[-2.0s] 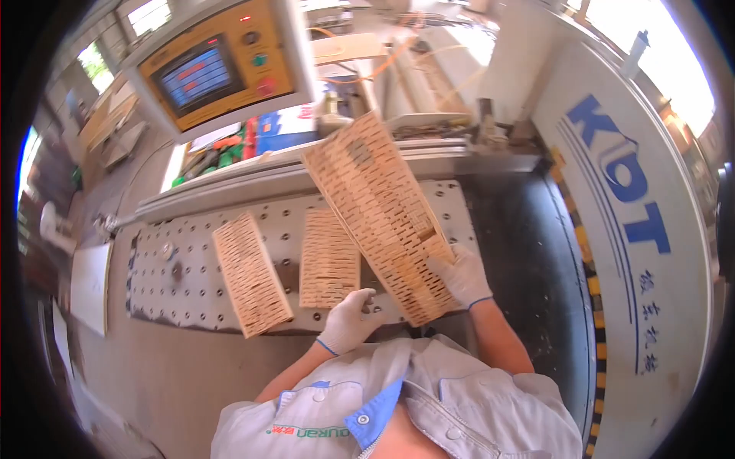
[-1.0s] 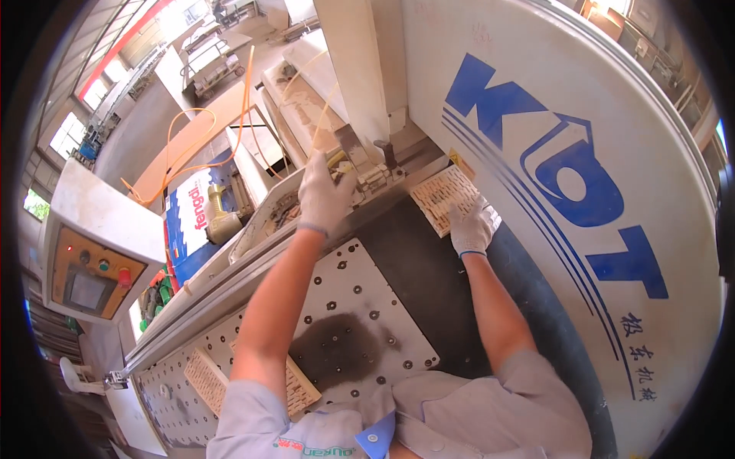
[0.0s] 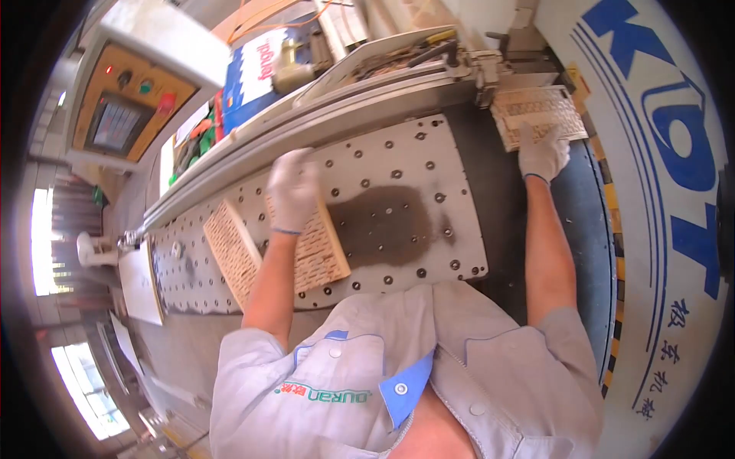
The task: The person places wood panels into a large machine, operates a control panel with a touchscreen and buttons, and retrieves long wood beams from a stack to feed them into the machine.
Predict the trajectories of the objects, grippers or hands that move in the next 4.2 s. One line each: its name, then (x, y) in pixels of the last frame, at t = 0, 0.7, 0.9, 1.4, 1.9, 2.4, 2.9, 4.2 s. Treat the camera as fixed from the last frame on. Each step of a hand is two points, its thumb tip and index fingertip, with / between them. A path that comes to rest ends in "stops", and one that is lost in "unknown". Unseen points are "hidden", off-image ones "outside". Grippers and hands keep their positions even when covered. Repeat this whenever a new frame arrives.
slotted wood panel: (233, 250) (267, 278) (279, 273) (468, 201) (543, 205) (534, 174) (535, 175) (533, 169)
left hand: (319, 172)/(317, 158) (250, 308)/(240, 319) (250, 306)/(265, 306) (392, 278)/(388, 263) (479, 229)/(489, 194) (487, 167)/(505, 127) (492, 152)/(496, 130) (450, 186)/(448, 154)
right hand: (525, 126)/(562, 127) (355, 240)/(355, 219) (345, 273)/(341, 259) (530, 243)/(527, 220) (547, 217)/(582, 221) (541, 184)/(582, 188) (541, 181)/(581, 188) (539, 178)/(577, 182)

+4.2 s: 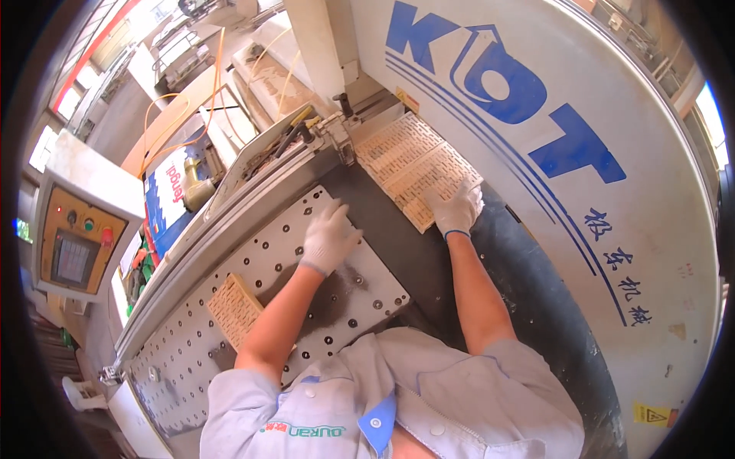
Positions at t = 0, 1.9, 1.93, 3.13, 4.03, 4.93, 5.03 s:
slotted wood panel: (238, 312) (465, 229) (463, 230) (483, 234) (479, 229) (476, 224) (475, 222)
left hand: (352, 234)/(340, 209) (429, 229)/(434, 193) (429, 228)/(434, 193) (422, 225)/(427, 190) (423, 228)/(428, 195) (382, 185)/(380, 159) unknown
right hand: (431, 192)/(469, 176) (478, 234)/(505, 235) (477, 234)/(503, 235) (472, 237)/(499, 235) (469, 239)/(504, 234) (464, 246)/(503, 240) (464, 247)/(504, 241)

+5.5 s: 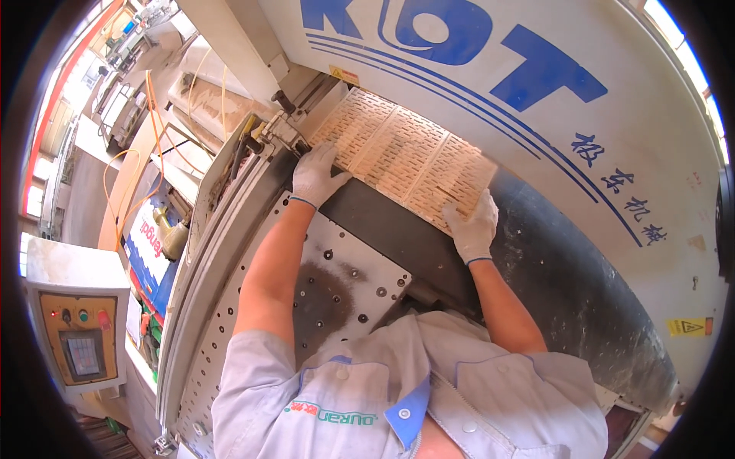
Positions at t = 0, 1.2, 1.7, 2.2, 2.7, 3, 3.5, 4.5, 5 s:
slotted wood panel: (454, 187) (438, 215) (422, 236) (387, 264) stops
left hand: (345, 174)/(334, 149) (147, 290)/(114, 297) (117, 310)/(94, 316) (171, 373)/(148, 366) outside outside (250, 380)/(232, 383) (244, 367)/(229, 368) (242, 368)/(228, 370)
right hand: (447, 209)/(486, 190) (461, 223)/(486, 195) (459, 216)/(481, 186) (458, 218)/(482, 184) (454, 210)/(475, 176) (457, 207)/(478, 178) (435, 200)/(451, 171) (420, 182)/(435, 148) (415, 185)/(426, 149)

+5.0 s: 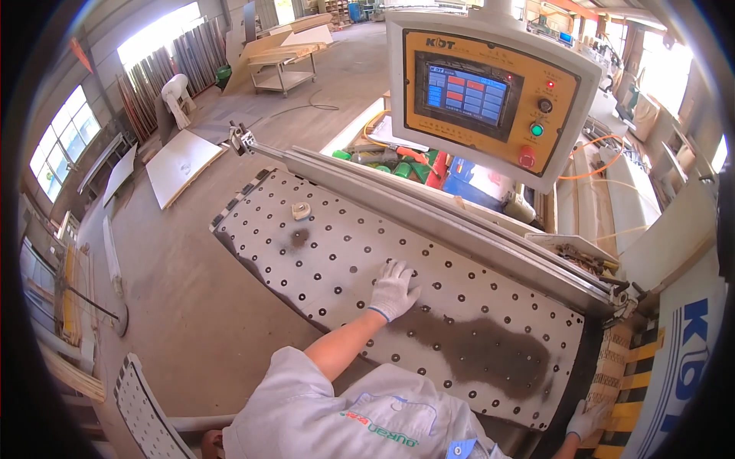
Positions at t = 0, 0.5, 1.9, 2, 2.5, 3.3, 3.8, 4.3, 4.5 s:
slotted wood panel: (617, 344) (617, 344) (617, 344) (617, 344) (615, 340) (578, 361) (353, 287) (290, 247) (290, 247)
slotted wood panel: (609, 373) (609, 373) (609, 373) (609, 373) (606, 381) (572, 403) (400, 314) (328, 270) (328, 270)
slotted wood panel: (599, 402) (599, 402) (599, 402) (599, 402) (609, 422) (567, 446) (448, 343) (373, 296) (373, 296)
left hand: (418, 289)/(409, 271) (417, 289)/(409, 272) (432, 290)/(430, 270) (471, 312)/(475, 291) (600, 375)/(612, 352) (542, 418)/(561, 383) (353, 346)/(347, 317) (433, 328)/(442, 303) (536, 365)/(552, 342)
right hand: (584, 405)/(608, 402) (584, 406)/(607, 403) (575, 400)/(599, 402) (574, 402)/(599, 405) (578, 406)/(595, 405) (534, 457)/(555, 454) (429, 369)/(446, 349) (555, 404)/(576, 402) (595, 405)/(617, 406)

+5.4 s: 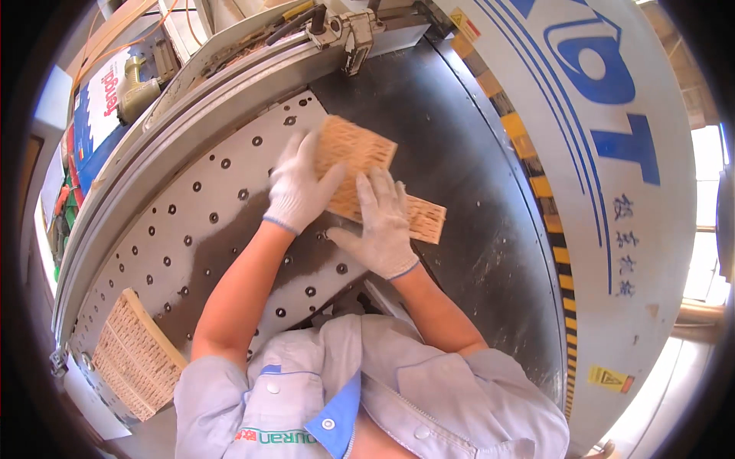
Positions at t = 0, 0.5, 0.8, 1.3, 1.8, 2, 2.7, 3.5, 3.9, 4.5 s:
square pair of slotted wood offcuts: (353, 161) (267, 240) (272, 257) (327, 250) (218, 288) (184, 321) (184, 321) hidden hidden hidden
narrow slotted wood offcut: (413, 217) (408, 241) (389, 266) (348, 266) (238, 281) (191, 307) (191, 307) hidden hidden hidden
left hand: (334, 167)/(310, 132) (266, 246)/(236, 214) (273, 258)/(243, 227) (319, 260)/(284, 226) (276, 368)/(259, 354) (260, 406)/(254, 397) outside (178, 449)/(179, 448) (95, 414)/(101, 417) (85, 390)/(87, 391)
right hand: (342, 230)/(371, 170) (393, 257)/(424, 223) (383, 272)/(418, 237) (354, 268)/(378, 216) (253, 288)/(254, 245) (201, 284)/(205, 243) (137, 421)/(128, 407) (102, 404)/(98, 392) (71, 367)/(71, 356) (42, 312)/(43, 305)

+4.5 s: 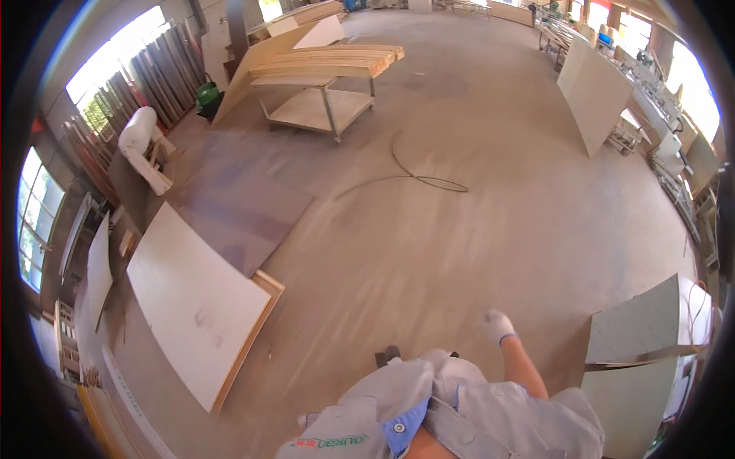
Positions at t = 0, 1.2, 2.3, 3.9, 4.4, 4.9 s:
long slotted wood beam: (318, 69) (318, 69) (319, 65) (334, 120) (353, 151) (399, 259)
left hand: (316, 409)/(316, 409) (320, 119)/(318, 125) (362, 79)/(365, 86) unknown
right hand: (477, 323)/(484, 317) (381, 91)/(382, 94) (370, 72)/(372, 79) (398, 187)/(403, 195) (386, 231)/(391, 249) (247, 379)/(253, 389)

